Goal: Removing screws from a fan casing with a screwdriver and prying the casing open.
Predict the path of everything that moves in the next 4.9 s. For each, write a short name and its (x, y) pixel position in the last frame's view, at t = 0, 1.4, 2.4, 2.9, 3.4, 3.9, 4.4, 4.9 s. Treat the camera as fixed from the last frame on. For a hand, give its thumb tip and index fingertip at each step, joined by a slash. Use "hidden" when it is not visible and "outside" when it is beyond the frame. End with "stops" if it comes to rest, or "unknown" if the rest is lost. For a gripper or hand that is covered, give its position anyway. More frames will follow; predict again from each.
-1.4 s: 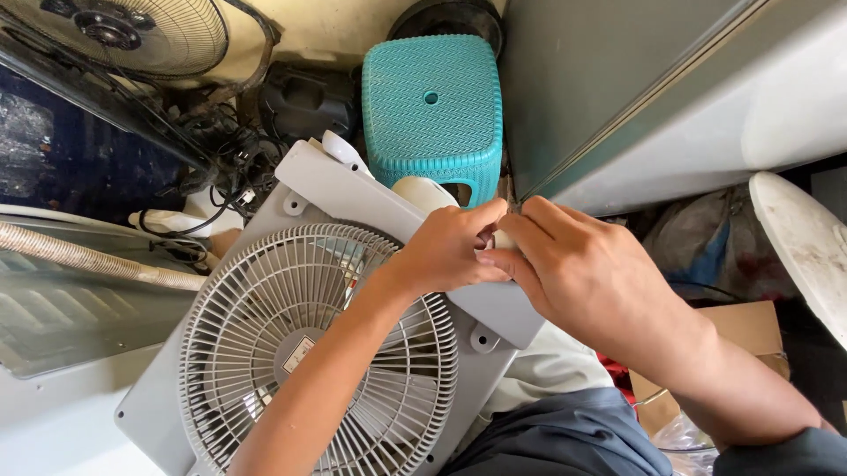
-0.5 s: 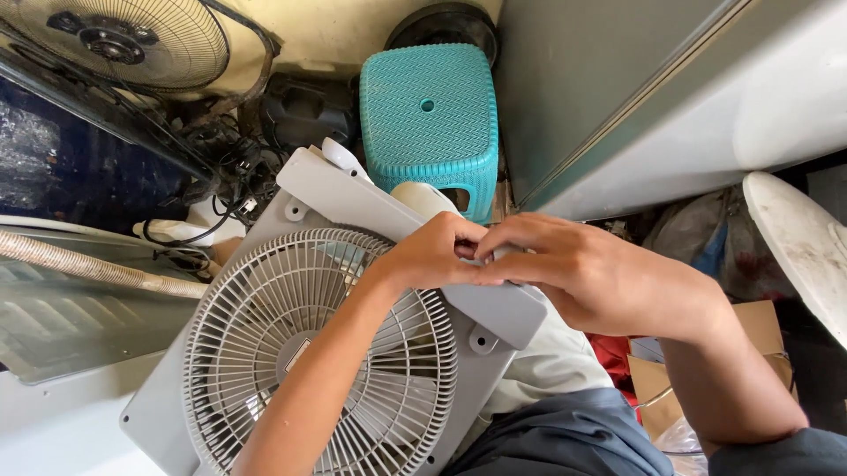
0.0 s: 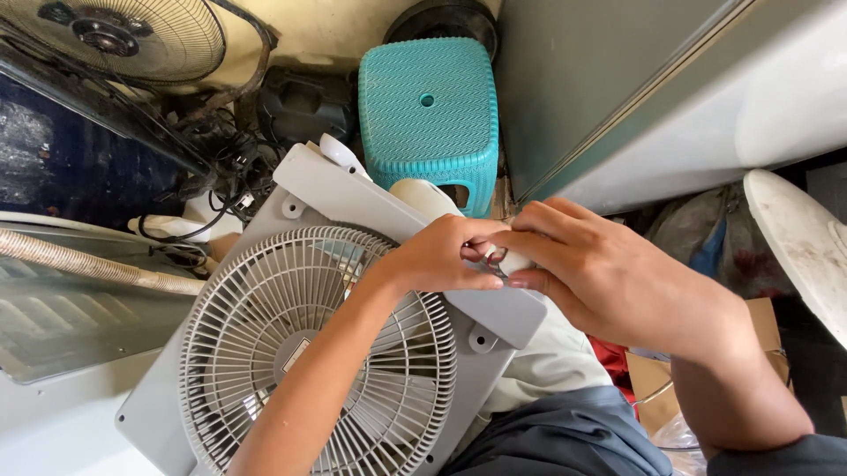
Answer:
screwdriver with stars-and-stripes handle and white cap: (502, 260) (498, 244) (524, 245) (524, 248) (527, 259) (513, 250) (576, 262) (571, 272)
left hand: (495, 285)/(498, 260) (503, 277)/(497, 240) (520, 288)/(505, 252) (516, 284)/(517, 250) (520, 284)/(525, 250) (506, 276)/(497, 252) (479, 263)/(520, 251) (479, 264)/(518, 253)
right hand: (515, 281)/(492, 245) (508, 264)/(496, 225) (537, 276)/(536, 225) (532, 276)/(539, 231) (523, 285)/(510, 242) (499, 275)/(489, 233) (561, 296)/(555, 275) (559, 300)/(556, 289)

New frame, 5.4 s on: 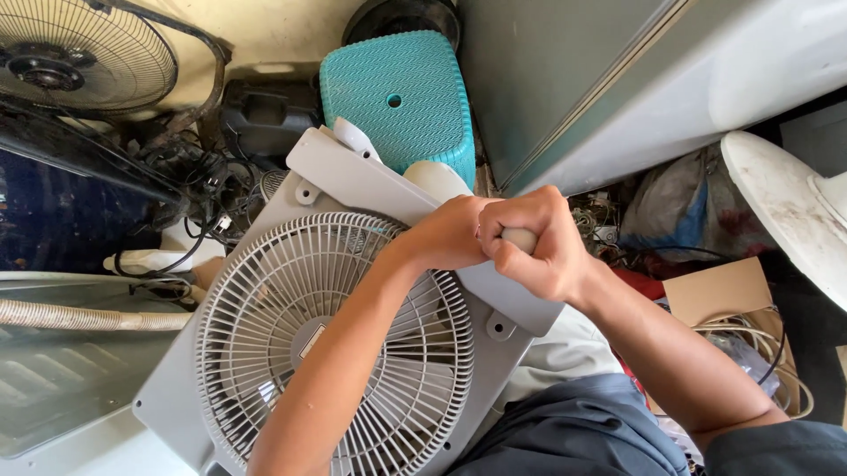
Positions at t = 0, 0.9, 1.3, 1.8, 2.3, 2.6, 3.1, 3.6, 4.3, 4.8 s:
screwdriver with stars-and-stripes handle and white cap: (513, 241) (537, 239) (513, 239) (534, 245) (527, 249) (528, 251) (528, 247) (531, 253) (524, 250) (525, 241)
left hand: (492, 245)/(500, 243) (482, 242)/(485, 242) (495, 244)/(499, 243) (482, 246)/(502, 239) (489, 248)/(503, 246) (492, 248)/(498, 248) (498, 249)/(492, 250) (486, 250)/(499, 246) (488, 249)/(490, 250) (495, 250)/(485, 250)
right hand: (496, 249)/(510, 264) (513, 227)/(525, 265) (483, 234)/(518, 269) (510, 224)/(518, 274) (498, 227)/(516, 278) (501, 228)/(517, 277) (498, 227)/(516, 277) (503, 232)/(512, 282) (486, 256)/(533, 280) (488, 242)/(524, 273)

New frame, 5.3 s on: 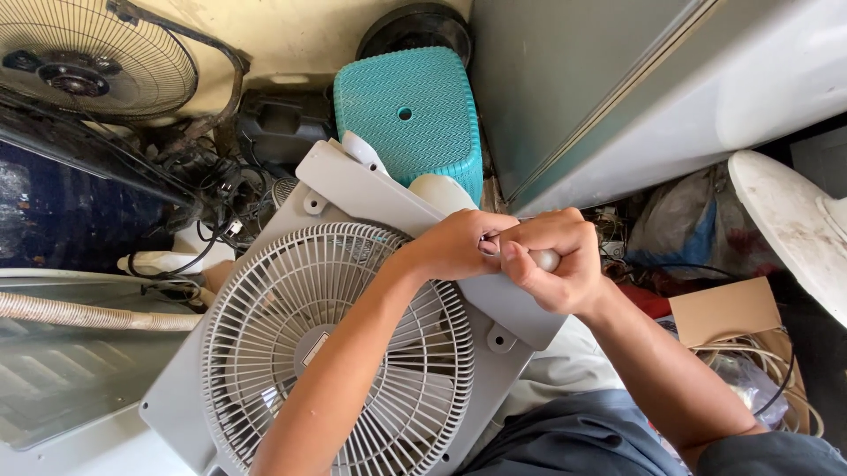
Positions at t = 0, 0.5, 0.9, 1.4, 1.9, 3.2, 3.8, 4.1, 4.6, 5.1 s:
screwdriver with stars-and-stripes handle and white cap: (535, 258) (526, 254) (521, 258) (521, 250) (530, 250) (521, 258) (531, 243) (511, 248) (519, 256) (523, 248)
left hand: (502, 262)/(489, 257) (514, 270)/(490, 269) (507, 280)/(509, 258) (513, 278)/(518, 246) (516, 275)/(508, 249) (503, 270)/(505, 250) (503, 273)/(497, 257) (503, 274)/(502, 251) (502, 273)/(505, 241) (490, 271)/(501, 241)
right hand: (504, 245)/(523, 281) (494, 259)/(508, 280) (528, 277)/(510, 250) (534, 266)/(531, 247) (530, 268)/(534, 242) (603, 277)/(526, 296) (571, 274)/(514, 262) (525, 262)/(504, 238) (531, 278)/(495, 245) (544, 270)/(516, 234)

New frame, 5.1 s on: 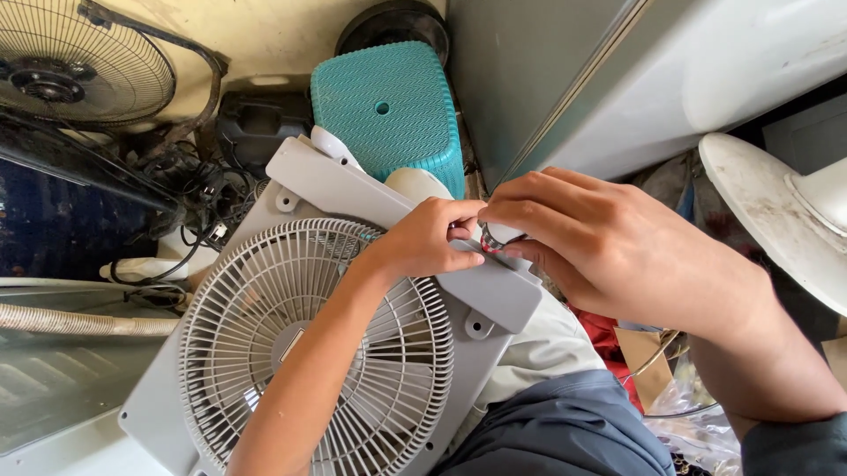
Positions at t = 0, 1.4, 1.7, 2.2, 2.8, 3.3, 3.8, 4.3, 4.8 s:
left hand: (474, 261)/(484, 231) (495, 264)/(492, 234) (491, 266)/(498, 249) (475, 263)/(494, 234) (479, 268)/(500, 229) (487, 260)/(497, 215) (491, 256)/(491, 211) (478, 249)/(480, 237) (484, 260)/(475, 244)
right hand: (520, 255)/(489, 220) (507, 268)/(481, 235) (542, 274)/(476, 253) (526, 267)/(468, 241) (516, 263)/(495, 225) (501, 249)/(479, 221) (482, 246)/(491, 202) (527, 255)/(467, 222) (543, 248)/(458, 224)

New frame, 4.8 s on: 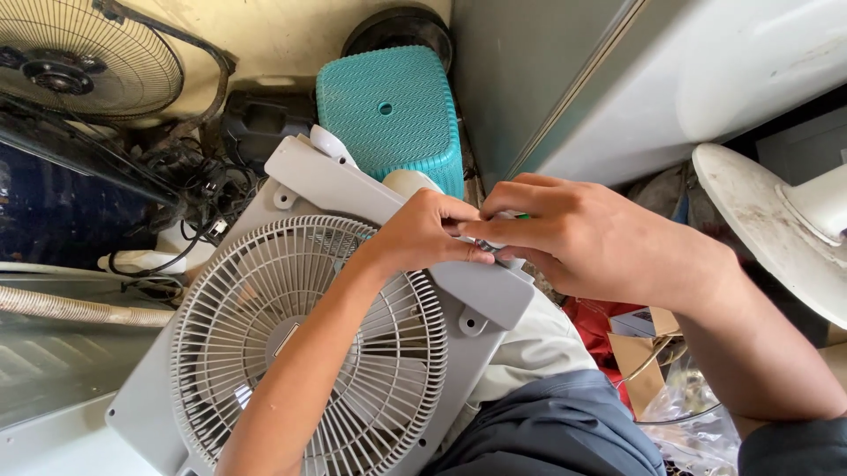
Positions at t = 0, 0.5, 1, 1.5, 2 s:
screwdriver with stars-and-stripes handle and white cap: (488, 243) (490, 238) (495, 225) (526, 211) (530, 205)
left hand: (484, 262)/(475, 246) (486, 263)/(489, 242) (469, 253)/(494, 210) (458, 258)/(490, 229) (482, 260)/(483, 244)
right hand: (543, 251)/(459, 226) (524, 260)/(473, 243) (502, 249)/(491, 206) (547, 229)/(545, 174) (555, 219)/(556, 164)

